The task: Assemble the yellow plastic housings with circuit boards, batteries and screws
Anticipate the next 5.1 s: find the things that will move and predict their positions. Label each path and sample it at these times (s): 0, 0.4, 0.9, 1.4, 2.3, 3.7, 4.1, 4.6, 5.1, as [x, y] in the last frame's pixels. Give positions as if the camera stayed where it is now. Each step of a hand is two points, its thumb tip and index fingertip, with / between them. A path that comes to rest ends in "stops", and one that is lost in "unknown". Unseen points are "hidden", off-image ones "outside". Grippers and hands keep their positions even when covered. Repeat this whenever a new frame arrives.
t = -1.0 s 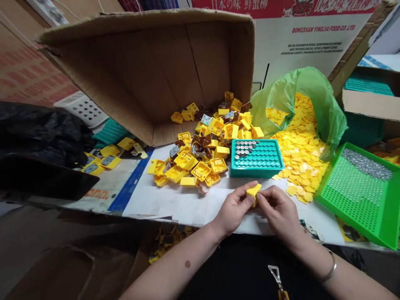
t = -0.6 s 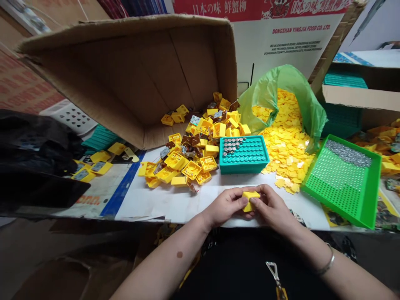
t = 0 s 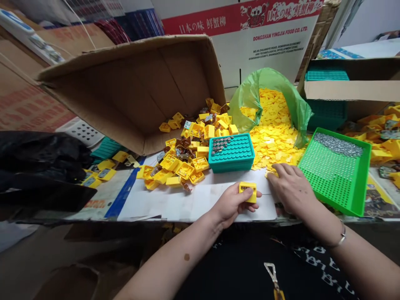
yellow plastic housing: [248, 193] [251, 191] [252, 191] [253, 194] [281, 203] [316, 205] [303, 195] stops
small yellow battery cover: hidden hidden hidden hidden [281, 201] [317, 205] [304, 194] stops
left hand: [254, 189]/[253, 189] [254, 183]/[257, 186] [264, 193]/[259, 190] [262, 196]/[261, 191] [292, 215]/[287, 200] [324, 196]/[318, 201] [308, 186]/[306, 193] [312, 189]/[308, 194] [308, 184]/[306, 192]
right hand: [275, 182]/[273, 180] [271, 188]/[265, 185] [269, 192]/[264, 191] [269, 203]/[260, 198] [285, 201]/[284, 189] outside outside [390, 154]/[393, 140] outside

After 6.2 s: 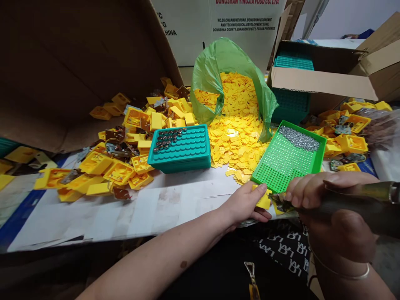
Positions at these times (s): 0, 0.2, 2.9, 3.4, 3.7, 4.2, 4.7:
yellow plastic housing: hidden hidden [104, 211] [87, 194] [66, 196] [132, 200] [170, 226]
circuit board with wired speaker: hidden hidden hidden [168, 180] [155, 188] [195, 200] [200, 193]
left hand: [268, 184]/[266, 192] [267, 185]/[267, 192] [132, 222]/[96, 204] [84, 178]/[98, 169] [43, 180]/[68, 171] [114, 190]/[137, 181] [168, 209]/[188, 208]
right hand: [341, 216]/[337, 185] [349, 215]/[341, 185] unknown

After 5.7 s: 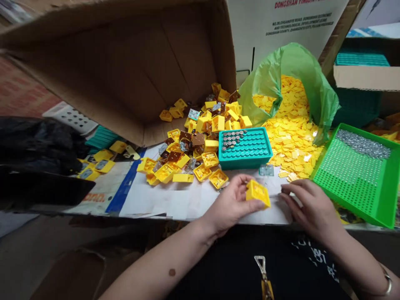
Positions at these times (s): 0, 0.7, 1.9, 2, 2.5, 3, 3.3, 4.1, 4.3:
yellow plastic housing: [258, 193] [274, 221] [287, 194] [287, 195] [275, 196] [273, 209] [272, 204] [270, 200] [270, 200]
circuit board with wired speaker: [266, 170] [266, 170] [291, 181] [290, 182] [279, 184] [290, 198] [287, 214] [282, 213] [279, 215]
left hand: [266, 210]/[254, 187] [284, 233]/[273, 208] [298, 208]/[287, 184] [295, 208]/[288, 185] [289, 205]/[279, 188] [287, 214]/[281, 200] [278, 221]/[279, 192] [269, 198]/[275, 188] [271, 205]/[275, 188]
right hand: [282, 200]/[280, 191] [286, 204]/[280, 199] [292, 200]/[290, 198] [290, 199]/[292, 200] [302, 204]/[299, 189] [294, 204]/[287, 190] [294, 217]/[287, 211] [294, 217]/[284, 214] [294, 220]/[285, 220]

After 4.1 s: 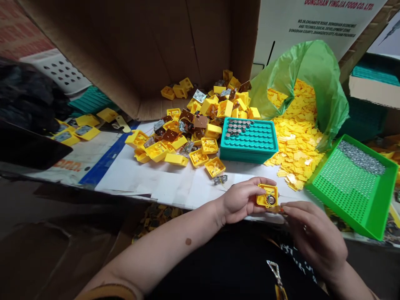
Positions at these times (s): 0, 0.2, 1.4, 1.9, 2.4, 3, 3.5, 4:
circuit board with wired speaker: [279, 210] [275, 211] [267, 207] [267, 206] [269, 206] [285, 210] [282, 211] [279, 212]
left hand: [267, 194]/[273, 185] [267, 201]/[273, 186] [265, 209]/[274, 185] [266, 211]/[276, 186] [272, 207]/[277, 186] [267, 210]/[275, 188] [277, 218]/[282, 190] [267, 222]/[282, 193]
right hand: [290, 216]/[282, 211] [289, 219]/[282, 218] [283, 217]/[270, 212] [283, 218]/[269, 210] [284, 217]/[270, 210] [282, 216]/[267, 205] [282, 218]/[270, 206] [279, 223]/[267, 208]

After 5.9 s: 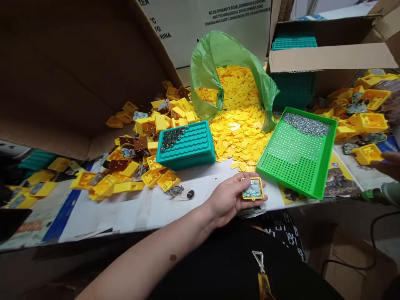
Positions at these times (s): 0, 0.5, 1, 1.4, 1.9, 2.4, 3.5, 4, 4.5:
yellow plastic housing: [252, 189] [244, 201] [232, 204] [234, 205] [234, 204] [232, 206] [231, 207] [263, 201] [272, 195]
electric screwdriver: [388, 193] hidden hidden hidden hidden hidden hidden hidden [386, 157]
circuit board with wired speaker: [253, 189] [245, 202] [234, 209] [235, 206] [235, 204] [233, 209] [230, 209] [263, 202] [272, 195]
left hand: [252, 180]/[258, 178] [252, 215]/[253, 189] [230, 224]/[241, 191] [238, 219]/[243, 191] [239, 218]/[242, 193] [238, 223]/[242, 193] [235, 199]/[241, 193] [270, 197]/[275, 194] [275, 187]/[279, 187]

